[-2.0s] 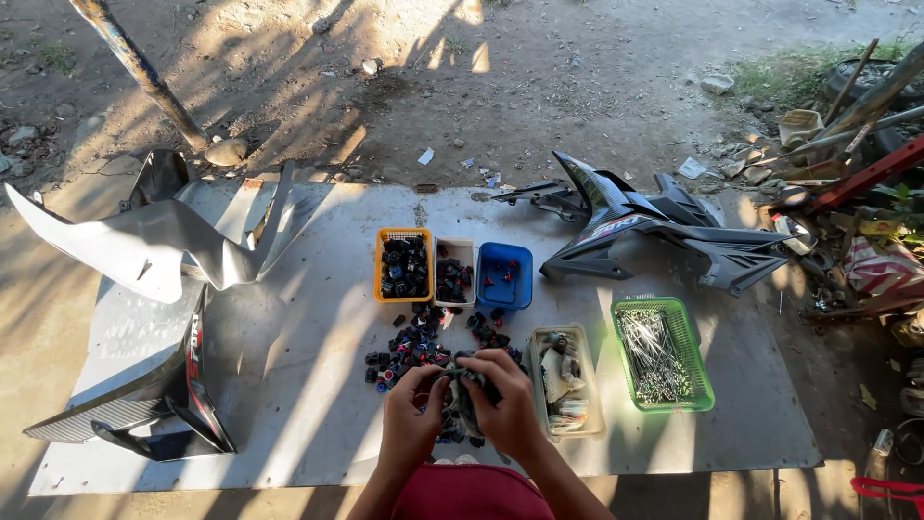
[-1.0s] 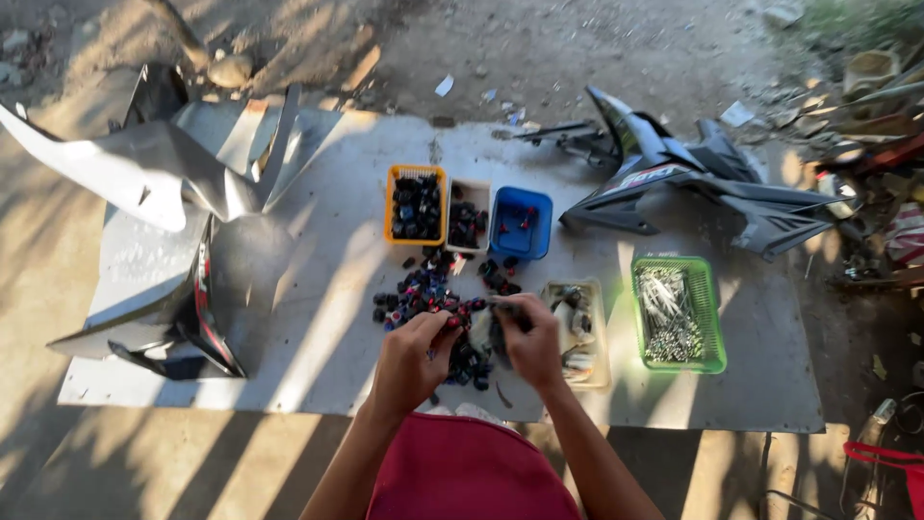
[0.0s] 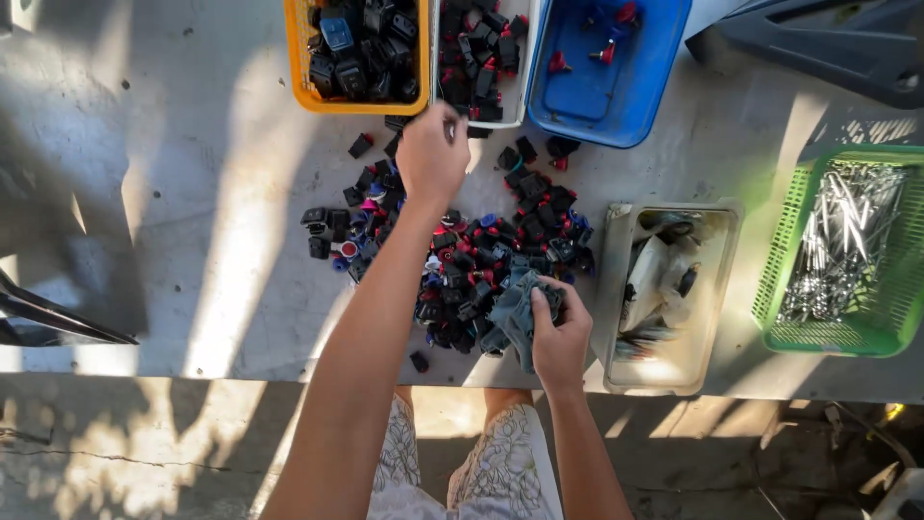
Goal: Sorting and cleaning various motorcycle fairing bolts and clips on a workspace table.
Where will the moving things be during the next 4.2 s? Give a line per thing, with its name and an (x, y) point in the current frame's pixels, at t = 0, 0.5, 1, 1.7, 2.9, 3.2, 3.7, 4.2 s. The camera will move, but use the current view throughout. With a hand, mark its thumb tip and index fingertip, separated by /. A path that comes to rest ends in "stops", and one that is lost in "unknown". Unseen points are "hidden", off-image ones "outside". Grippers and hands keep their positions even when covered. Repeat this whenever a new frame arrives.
grey-green cleaning rag: (518, 315) (511, 321) (505, 316) (486, 401) outside outside outside outside
small black switch with red button: hidden hidden hidden (449, 389) outside outside outside hidden
left hand: (457, 128)/(452, 129) (472, 171)/(454, 159) (458, 208)/(456, 195) (471, 389)/(482, 360) outside outside outside outside
right hand: (536, 296)/(532, 282) (532, 300)/(524, 287) (524, 298)/(529, 278) (491, 403)/(495, 386) outside outside outside outside

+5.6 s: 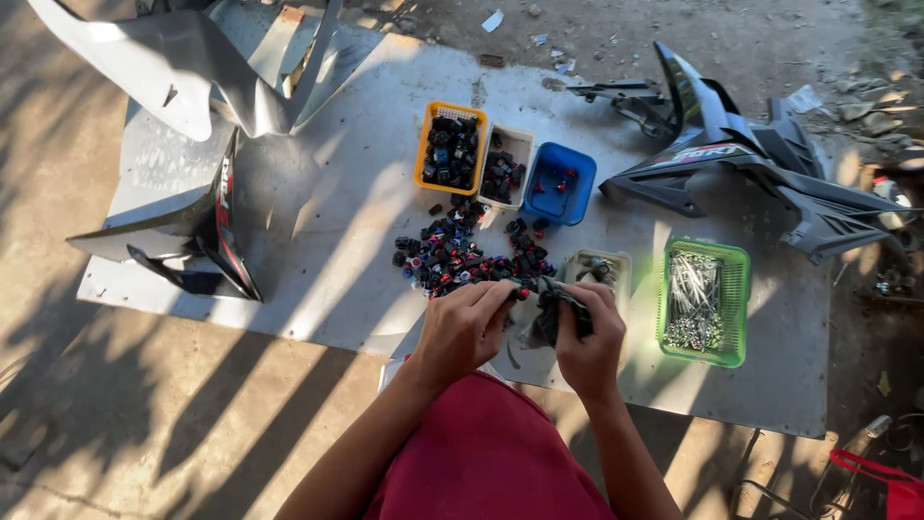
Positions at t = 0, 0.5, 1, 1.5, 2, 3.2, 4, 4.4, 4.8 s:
grey-green cleaning rag: (549, 312) (533, 278) (513, 280) (515, 274) (523, 283) (541, 274) (553, 277) (536, 288) (534, 296)
small black switch with red button: (517, 293) (474, 210) hidden hidden hidden hidden hidden hidden hidden
small black switch with red button: hidden hidden hidden (489, 247) (503, 276) (513, 259) (513, 284) (511, 283) (502, 281)
left hand: (507, 294)/(518, 281) (478, 223)/(475, 218) (503, 196)/(496, 195) (499, 251)/(494, 245) (514, 276)/(520, 270) (512, 257)/(516, 251) (517, 272)/(518, 265) (514, 280)/(516, 265) (530, 297)/(525, 268)
right hand: (559, 296)/(553, 283) (548, 276)/(544, 286) (534, 267)/(524, 261) (526, 277)/(532, 263) (535, 285)/(526, 268) (555, 262)/(546, 249) (570, 262)/(565, 242) (544, 274)/(534, 255) (549, 280)/(540, 265)

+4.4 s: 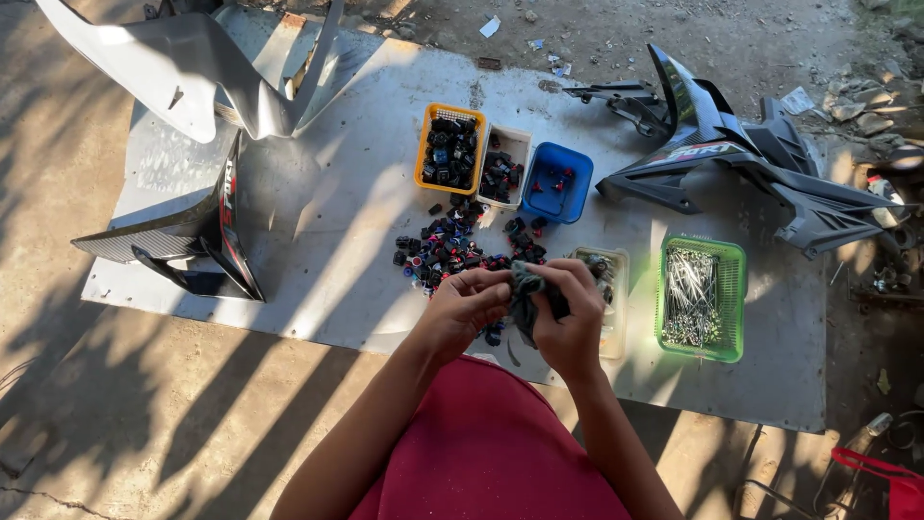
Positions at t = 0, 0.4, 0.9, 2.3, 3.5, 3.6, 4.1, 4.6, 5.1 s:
grey-green cleaning rag: (528, 298) (527, 305) (512, 295) (527, 315) (521, 287) (520, 289) (522, 259) (525, 321) (508, 311)
small black switch with red button: (504, 293) (494, 291) (479, 296) (502, 299) hidden hidden hidden hidden hidden
small black switch: hidden hidden hidden hidden hidden hidden (501, 270) (498, 291) (486, 263)
left hand: (507, 291)/(509, 275) (523, 307)/(517, 278) (502, 303)/(501, 266) (505, 298)/(514, 238) (498, 197)/(496, 193) (501, 223)/(505, 211) (511, 273)/(513, 260) (507, 294)/(511, 284) (484, 260)/(493, 253)
right hand: (536, 284)/(525, 264) (541, 289)/(531, 274) (534, 288)/(521, 272) (535, 302)/(521, 288) (533, 280)/(533, 266) (534, 278)/(535, 265) (531, 261)/(527, 253) (539, 323)/(538, 300) (519, 310)/(509, 284)

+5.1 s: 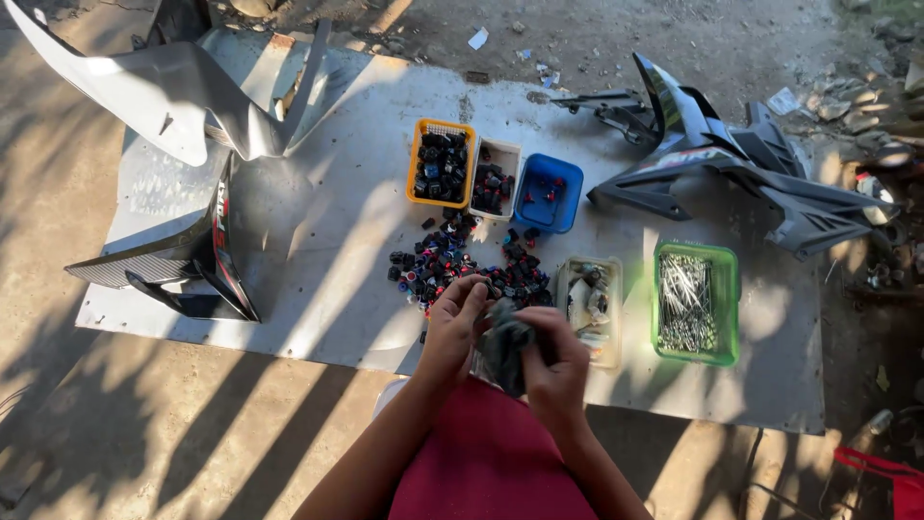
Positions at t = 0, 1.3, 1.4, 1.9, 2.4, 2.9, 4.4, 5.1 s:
grey-green cleaning rag: (507, 344) (517, 328) (520, 330) (508, 321) (524, 334) (536, 330) (530, 328) (490, 313)
small black switch: (485, 292) (507, 295) (503, 298) (503, 308) (502, 319) (502, 331) (468, 318) (424, 190)
left hand: (483, 289)/(491, 281) (513, 295)/(508, 281) (513, 299)/(508, 284) (504, 298)/(495, 314) (515, 309)/(518, 301) (519, 333)/(509, 286) (495, 320)/(483, 270) (435, 186)/(430, 191)
right hand: (517, 342)/(508, 317) (522, 303)/(520, 294) (532, 300)/(527, 291) (514, 308)/(509, 305) (536, 315)/(531, 304) (545, 318)/(535, 301) (537, 314)/(530, 298) (514, 293)/(503, 288)

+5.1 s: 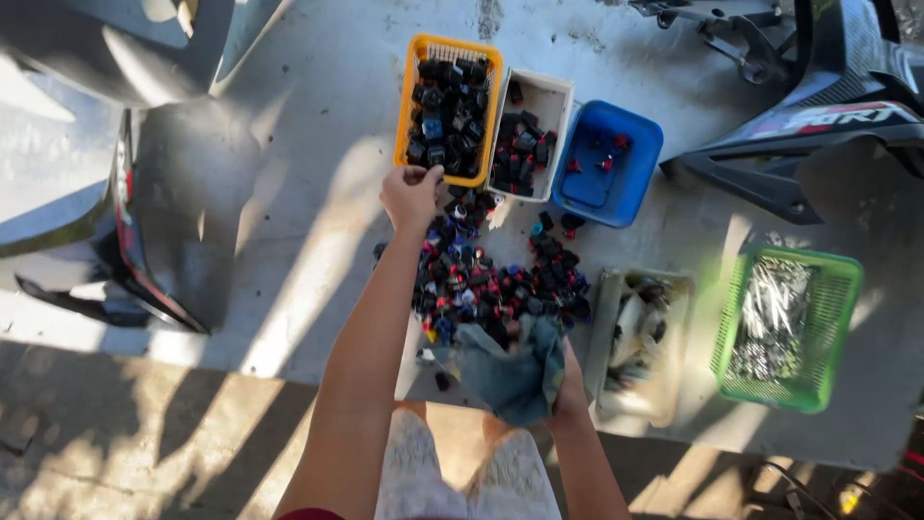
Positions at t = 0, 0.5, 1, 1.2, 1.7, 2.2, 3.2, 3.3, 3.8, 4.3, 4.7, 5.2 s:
grey-green cleaning rag: (513, 371) (515, 355) (518, 366) (520, 380) (526, 500) outside outside outside outside outside outside (575, 476)
small black switch with red button: hidden hidden (462, 273) (491, 328) hidden hidden hidden hidden hidden outside outside (496, 437)
left hand: (438, 169)/(430, 176) (477, 223)/(471, 213) (474, 278)/(467, 267) (496, 333)/(501, 326) (498, 454)/(516, 436) (520, 466)/(554, 458) (521, 508)/outside (518, 510)/outside outside/(577, 490) outside/(599, 518) outside (525, 439)/(516, 400)
right hand: (548, 344)/(533, 334) (539, 340)/(541, 328) (533, 350)/(534, 334) (542, 377)/(541, 358) outside/(521, 507) outside outside/(553, 496) outside/(545, 493) outside outside outside (621, 434)/(606, 422)

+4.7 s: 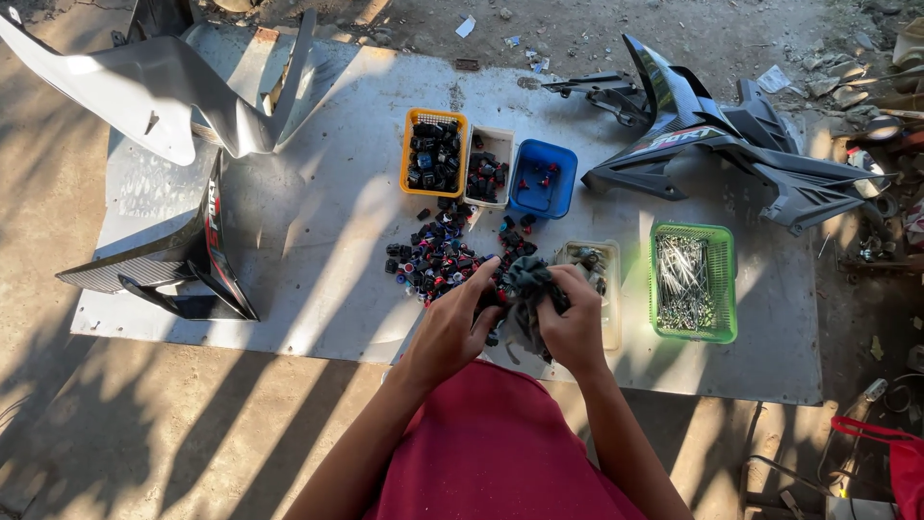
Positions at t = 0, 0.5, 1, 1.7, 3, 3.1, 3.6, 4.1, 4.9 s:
grey-green cleaning rag: (528, 296) (521, 335) (500, 296) (506, 296) (537, 341) (532, 332) (529, 307) (520, 319) (512, 305)
small black switch with red button: (494, 293) (462, 293) (472, 180) hidden hidden hidden hidden hidden hidden
small black switch with red button: hidden hidden hidden (490, 234) (498, 310) (501, 300) (507, 308) stops
left hand: (494, 307)/(496, 254) (480, 291)/(472, 268) (482, 185)/(473, 178) (491, 242)/(488, 235) (510, 315)/(511, 293) (512, 312)/(506, 286) (518, 317)/(522, 295) (501, 307)/(501, 285) (519, 312)/(515, 299)
right hand: (537, 291)/(522, 283) (547, 302)/(536, 295) (528, 279)/(513, 279) (521, 302)/(529, 279) (555, 297)/(551, 293) (549, 304)/(543, 299) (515, 317)/(524, 320) (532, 300)/(536, 287) (528, 313)/(527, 305)

